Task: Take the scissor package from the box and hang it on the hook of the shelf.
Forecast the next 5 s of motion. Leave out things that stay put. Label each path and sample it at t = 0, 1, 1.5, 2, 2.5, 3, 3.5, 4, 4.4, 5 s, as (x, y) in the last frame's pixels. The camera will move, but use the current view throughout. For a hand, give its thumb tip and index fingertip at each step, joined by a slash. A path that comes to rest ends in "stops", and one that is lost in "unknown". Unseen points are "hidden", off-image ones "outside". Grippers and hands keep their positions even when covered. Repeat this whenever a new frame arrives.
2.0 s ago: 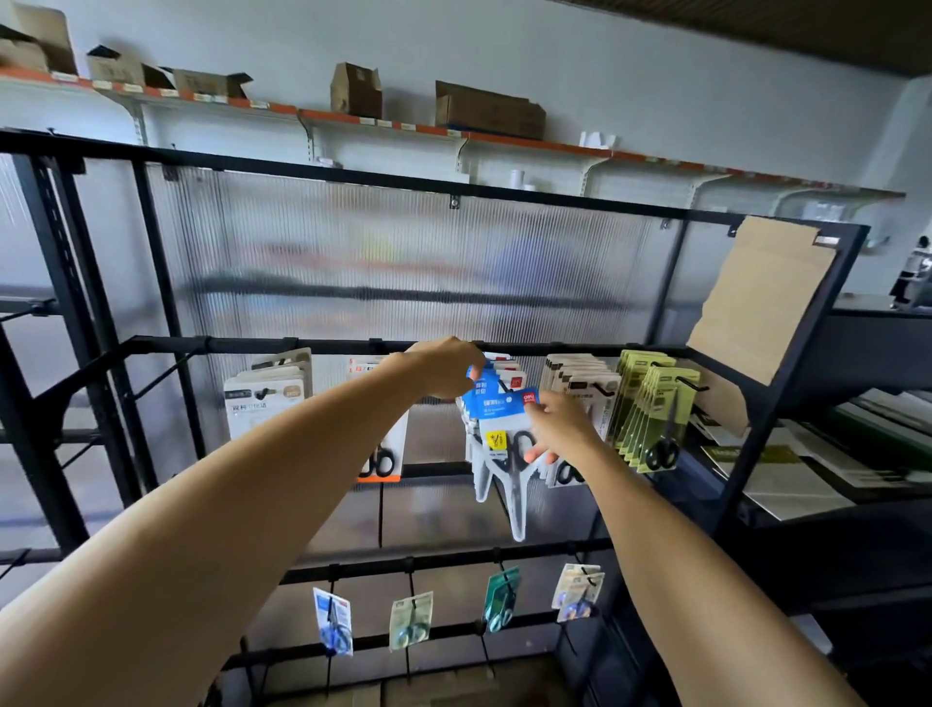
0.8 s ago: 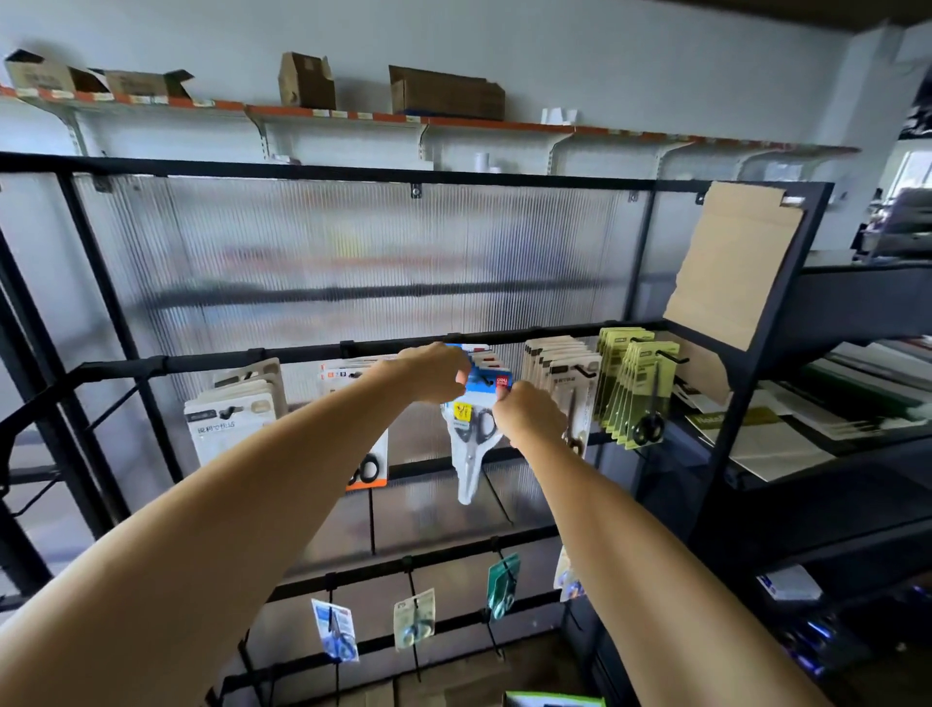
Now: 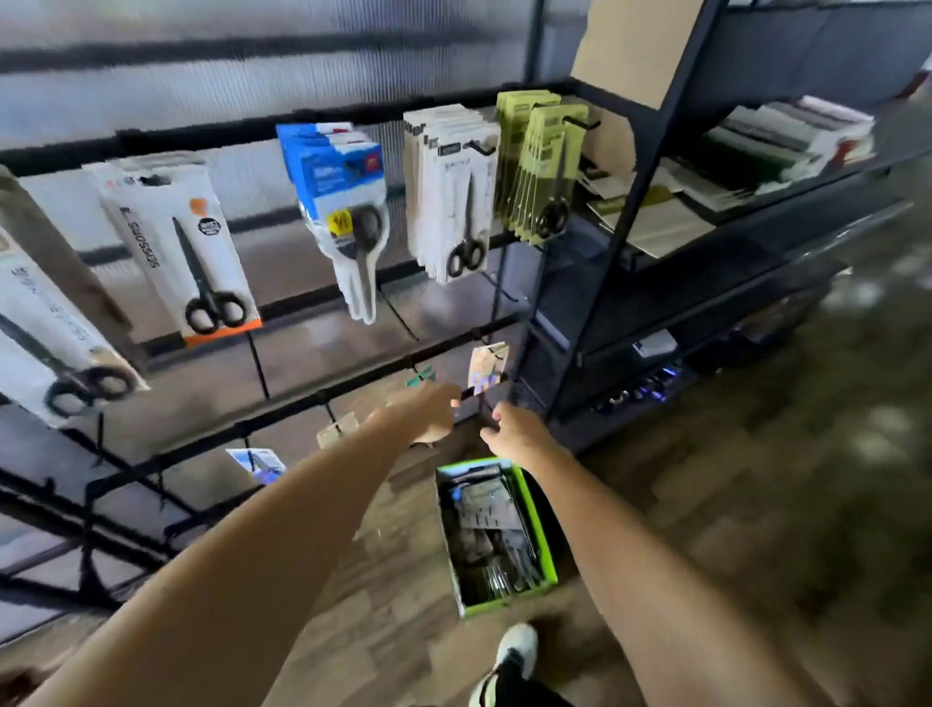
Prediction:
blue-topped scissors package: hidden hidden hidden hidden hidden (469, 502) (518, 475) (507, 390) (413, 378) (251, 377)
white and orange scissors package: hidden hidden (495, 511) (495, 511) (495, 510) (491, 516) (525, 493) (529, 397) (476, 361) (355, 394)
left hand: (446, 416)/(454, 408) (505, 479)/(507, 481) (461, 493)/(464, 495) (459, 488)/(465, 498) (462, 487)/(462, 493) (470, 491)/(472, 492) (504, 469)/(508, 471) (496, 376)/(501, 373) (395, 326)/(407, 327) (206, 290)/(238, 294)
right hand: (484, 429)/(497, 419) (531, 497)/(536, 495) (473, 512)/(479, 512) (464, 519)/(470, 515) (473, 514)/(477, 525) (487, 526)/(486, 532) (530, 494)/(537, 493) (536, 393)/(537, 393) (472, 330)/(484, 331) (364, 320)/(374, 315)

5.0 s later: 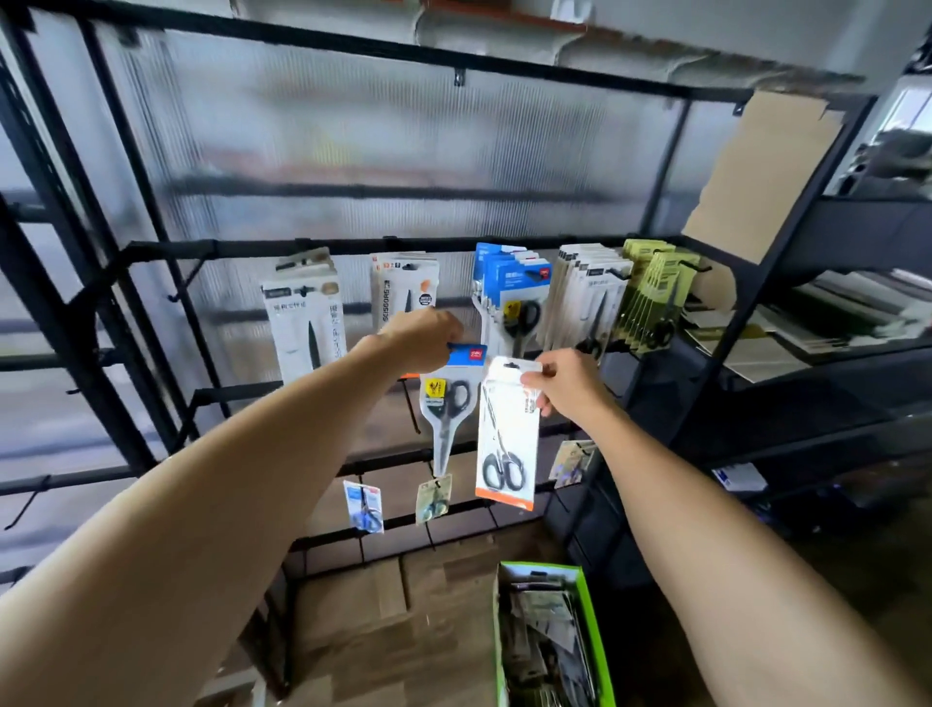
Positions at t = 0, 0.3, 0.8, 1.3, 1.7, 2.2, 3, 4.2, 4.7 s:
blue-topped scissors package: (449, 401) (401, 369) (347, 329) (345, 314) (349, 314) (363, 323) (462, 344) (526, 330) (526, 327)
white and orange scissors package: (508, 433) (460, 401) (425, 357) (419, 329) (410, 321) (412, 320) stops
left hand: (441, 337)/(454, 344) (387, 310)/(402, 314) (324, 252)/(333, 252) (332, 246)/(343, 241) (333, 242)/(346, 240) (351, 255)/(360, 256) (409, 267)/(421, 266) (502, 260)/(505, 260) (502, 271)/(503, 269)
right hand: (529, 378)/(533, 377) (482, 345)/(484, 347) (447, 290)/(440, 300) (436, 266)/(435, 277) (435, 262)/(440, 262) (439, 273)/(439, 255) (485, 295)/(475, 296) (556, 278)/(554, 281) (566, 275)/(564, 282)

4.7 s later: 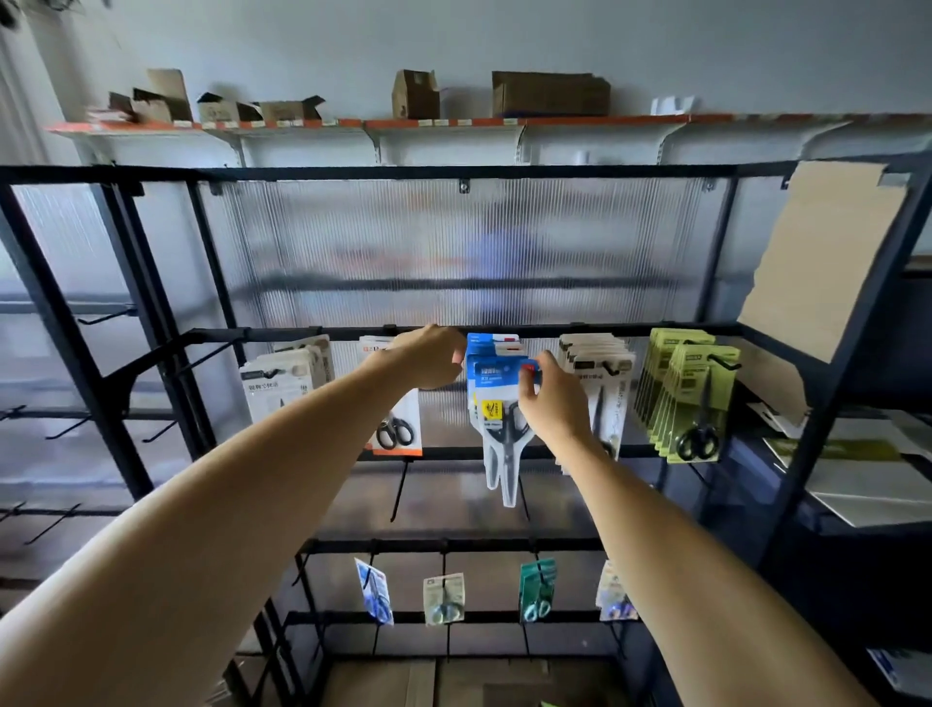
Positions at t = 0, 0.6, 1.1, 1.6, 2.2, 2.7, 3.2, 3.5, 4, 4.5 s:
left hand: (455, 361)/(461, 358) (454, 355)/(458, 351) (465, 397)/(469, 398) (501, 560)/(512, 556) outside/(579, 696) outside outside outside outside outside
right hand: (529, 367)/(531, 374) (521, 372)/(524, 371) (523, 401)/(534, 410) (530, 591)/(545, 584) outside outside outside outside outside outside

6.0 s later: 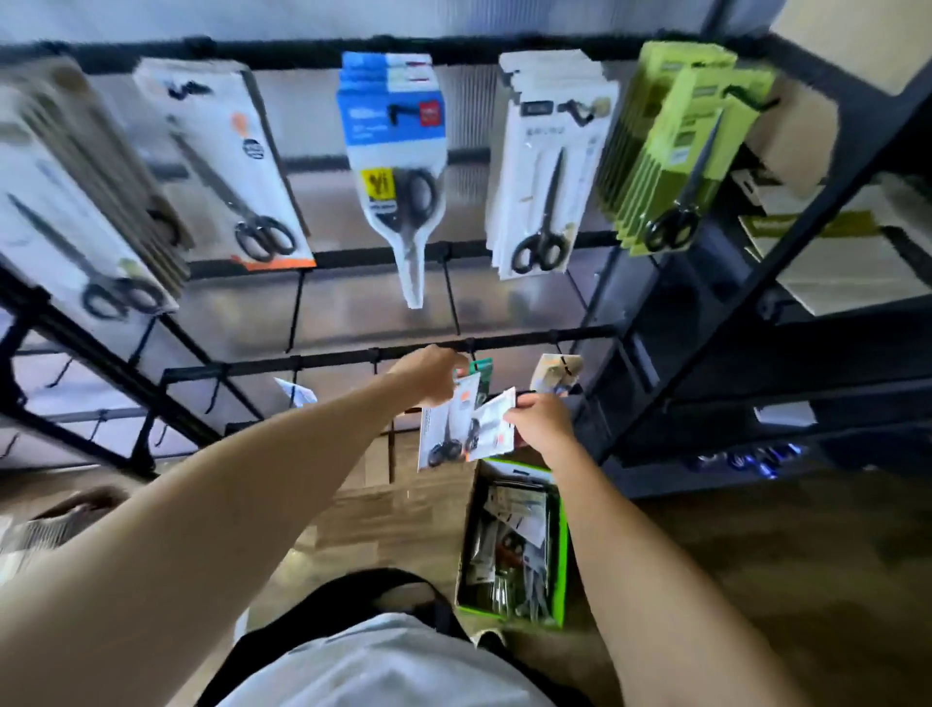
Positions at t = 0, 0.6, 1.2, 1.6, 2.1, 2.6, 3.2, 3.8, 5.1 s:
white and orange scissors package: (492, 426) (346, 423) (176, 365) (177, 401) (313, 391) (409, 368) (237, 218) (230, 185) (234, 169)
white and orange scissors package: (447, 424) (253, 433) (20, 394) (19, 415) (157, 393) (293, 371) (56, 223) outside outside
left hand: (445, 379)/(464, 376) (266, 377)/(270, 373) (35, 310)/(55, 308) (45, 326)/(65, 326) (188, 301)/(198, 308) (321, 283)/(330, 291) (27, 81)/(59, 84) outside/(9, 51) outside
right hand: (511, 419)/(514, 429) (357, 385)/(358, 372) (152, 299)/(163, 311) (178, 338)/(160, 346) (316, 321)/(312, 331) (410, 301)/(415, 309) (211, 124)/(215, 142) (205, 80)/(211, 64) outside

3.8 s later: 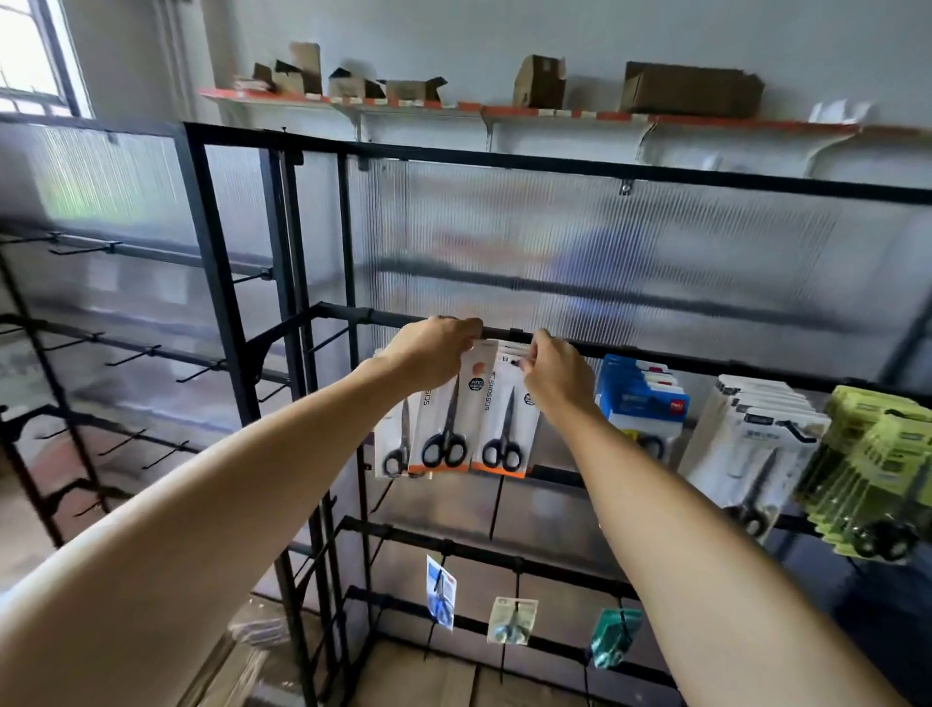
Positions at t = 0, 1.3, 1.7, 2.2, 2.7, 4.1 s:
white and orange scissors package: (450, 410) (253, 409) (281, 399) (328, 366) (301, 364) (379, 415)
left hand: (464, 334)/(469, 342) (262, 313)/(276, 313) (291, 312)/(304, 310) (318, 312)/(328, 303) (314, 317)/(323, 308) (746, 670)/(776, 670)
right hand: (530, 358)/(536, 351) (324, 354)/(322, 354) (346, 358)/(349, 356) (375, 333)/(377, 328) (344, 341)/(342, 342) outside

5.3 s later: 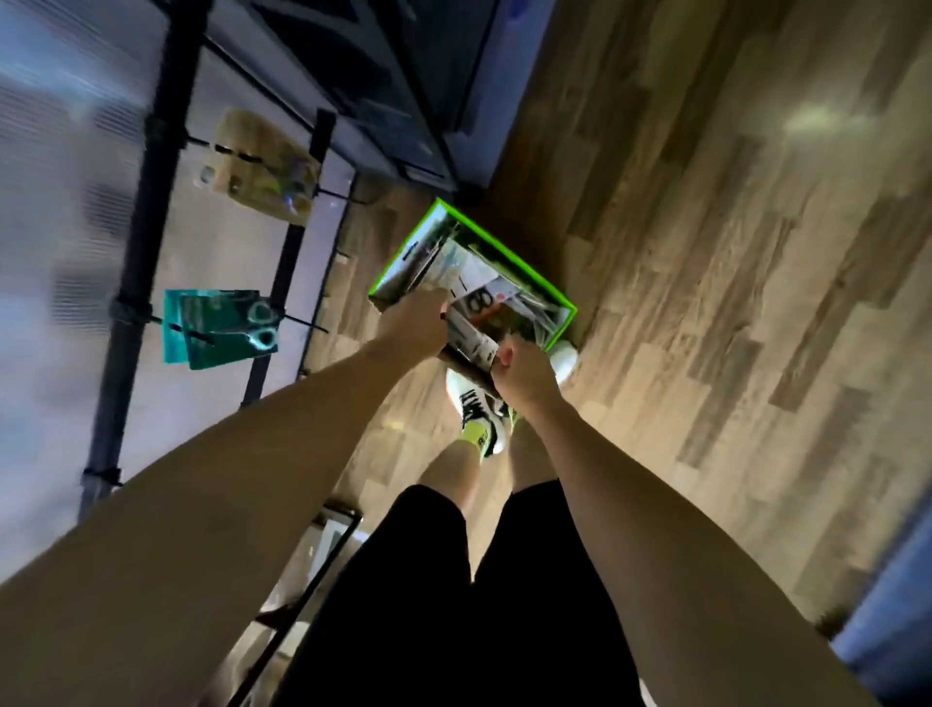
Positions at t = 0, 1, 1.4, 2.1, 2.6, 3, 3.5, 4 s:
white and orange scissors package: (473, 338) (467, 334) (482, 348) (439, 303) (264, 203) (67, 432) outside outside
white and orange scissors package: hidden (452, 332) (469, 343) (391, 309) (210, 361) outside outside hidden
left hand: (439, 321)/(439, 316) (452, 355)/(467, 345) (455, 342)/(465, 333) (356, 276)/(365, 247) outside outside unknown
right hand: (502, 365)/(499, 361) (488, 348)/(489, 339) (487, 343)/(491, 340) (461, 263)/(452, 259) (177, 44)/outside outside unknown

